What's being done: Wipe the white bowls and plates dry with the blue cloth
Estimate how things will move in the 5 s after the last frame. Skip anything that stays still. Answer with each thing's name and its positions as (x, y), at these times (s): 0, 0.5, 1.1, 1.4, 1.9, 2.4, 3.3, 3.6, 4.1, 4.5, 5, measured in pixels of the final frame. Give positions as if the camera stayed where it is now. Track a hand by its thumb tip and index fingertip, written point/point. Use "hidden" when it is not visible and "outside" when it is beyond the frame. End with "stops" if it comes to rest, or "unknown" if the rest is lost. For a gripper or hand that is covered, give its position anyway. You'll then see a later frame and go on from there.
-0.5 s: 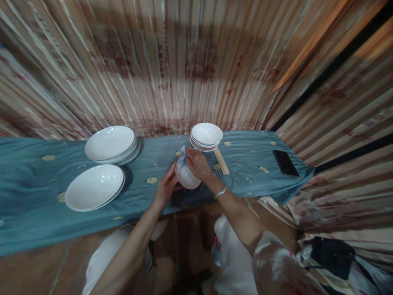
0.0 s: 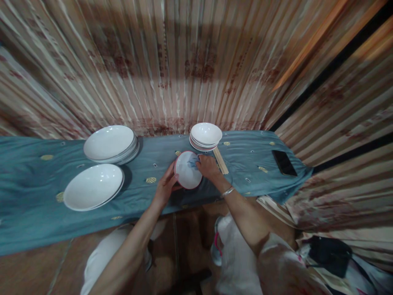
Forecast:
light blue cloth: (194, 162) (196, 179) (184, 188) (179, 182) (176, 173) (179, 165) (187, 181) (179, 170) (184, 159) (187, 163) (187, 180)
left hand: (180, 174)/(176, 162) (178, 172)/(173, 162) (177, 172)/(173, 163) (171, 169)/(174, 162) (170, 168)/(174, 162) (181, 176)/(176, 161) stops
right hand: (196, 162)/(199, 160) (202, 178)/(201, 180) (187, 186)/(185, 187) (179, 181)/(179, 181) (176, 171)/(174, 172) (181, 164)/(177, 166) (182, 177)/(185, 180) (179, 170)/(178, 172) (184, 159)/(182, 157) (187, 166)/(185, 163) (182, 177)/(187, 181)

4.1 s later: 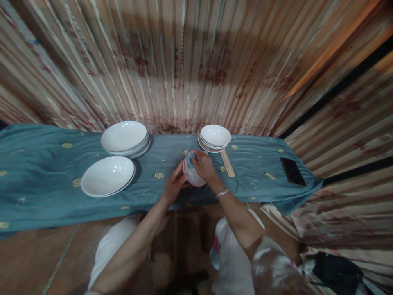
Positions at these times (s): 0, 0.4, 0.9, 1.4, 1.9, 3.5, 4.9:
small white bowl with red pattern: (195, 169) (195, 168) (196, 168) (193, 167) (187, 166) (183, 161) (176, 167)
light blue cloth: (192, 158) (194, 163) (193, 179) (200, 159) (207, 156) (174, 156) (187, 154)
left hand: (191, 174)/(184, 159) (190, 174)/(185, 159) (190, 173)/(185, 159) (184, 171)/(179, 160) (176, 174)/(169, 161) (170, 164)/(174, 161) (164, 164)/(168, 158)
right hand: (192, 157)/(190, 155) (194, 165)/(192, 162) (189, 175)/(194, 179) (201, 153)/(200, 156) (210, 150)/(209, 151) (172, 173)/(165, 159) (189, 156)/(185, 150)

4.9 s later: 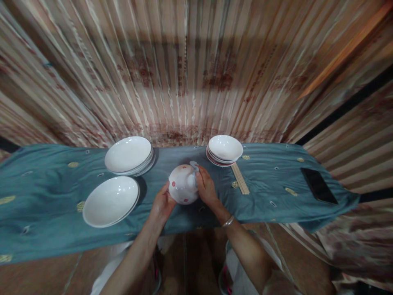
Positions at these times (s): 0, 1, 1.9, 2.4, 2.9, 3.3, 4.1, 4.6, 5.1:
light blue cloth: (195, 170) (198, 181) (191, 192) (183, 188) (175, 183) (173, 178) (185, 166) (194, 165) (201, 173)
left hand: (171, 181)/(175, 175) (171, 184)/(177, 180) (170, 184)/(177, 177) (168, 183)/(175, 175) (165, 183)/(175, 177) (165, 182)/(173, 177) (171, 179)/(184, 172) stops
right hand: (198, 173)/(193, 165) (193, 192)/(199, 176) (183, 216)/(184, 194) (181, 210)/(174, 197) (175, 201)/(168, 192) (171, 196)/(166, 187) (179, 177)/(177, 169) (194, 169)/(189, 163) (203, 170)/(198, 165)

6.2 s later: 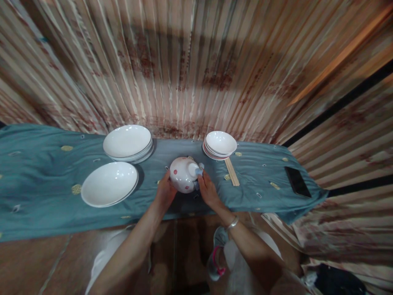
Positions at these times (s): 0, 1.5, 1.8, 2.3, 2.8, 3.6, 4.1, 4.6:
light blue cloth: (199, 175) (186, 184) (183, 181) (179, 173) (179, 164) (185, 158) (191, 161) (194, 170)
right hand: (199, 175)/(198, 167) (182, 208)/(178, 192) (186, 200)/(176, 190) (181, 188)/(172, 179) (177, 178)/(173, 168) (183, 161)/(179, 157) (194, 157)/(187, 155) unknown

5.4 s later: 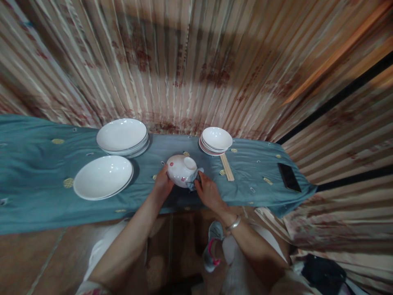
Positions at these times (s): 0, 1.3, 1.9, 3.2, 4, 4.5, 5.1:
light blue cloth: (195, 179) (188, 167) (190, 162) (186, 166) (189, 167) (189, 169) (186, 165)
left hand: (168, 164)/(173, 159) (170, 163)/(178, 159) (173, 162)/(180, 159) stops
right hand: (196, 181)/(195, 172) (191, 177)/(186, 167) (189, 169)/(187, 158) (188, 174)/(189, 159) (190, 172)/(194, 160) (190, 174)/(190, 162) (190, 174)/(187, 161)

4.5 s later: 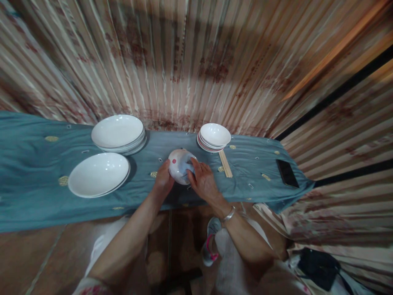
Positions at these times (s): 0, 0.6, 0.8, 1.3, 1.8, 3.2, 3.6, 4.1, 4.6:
light blue cloth: (186, 166) (183, 162) (183, 161) (188, 164) (188, 164) (190, 170) (189, 170) (186, 170) (197, 180)
right hand: (187, 171)/(188, 158) (187, 171)/(184, 158) (187, 168)/(184, 157) (187, 165)/(191, 152) (188, 166)/(193, 154) (189, 162)/(192, 154) (189, 165)/(189, 155) (192, 178)/(184, 169) (203, 175)/(196, 171)

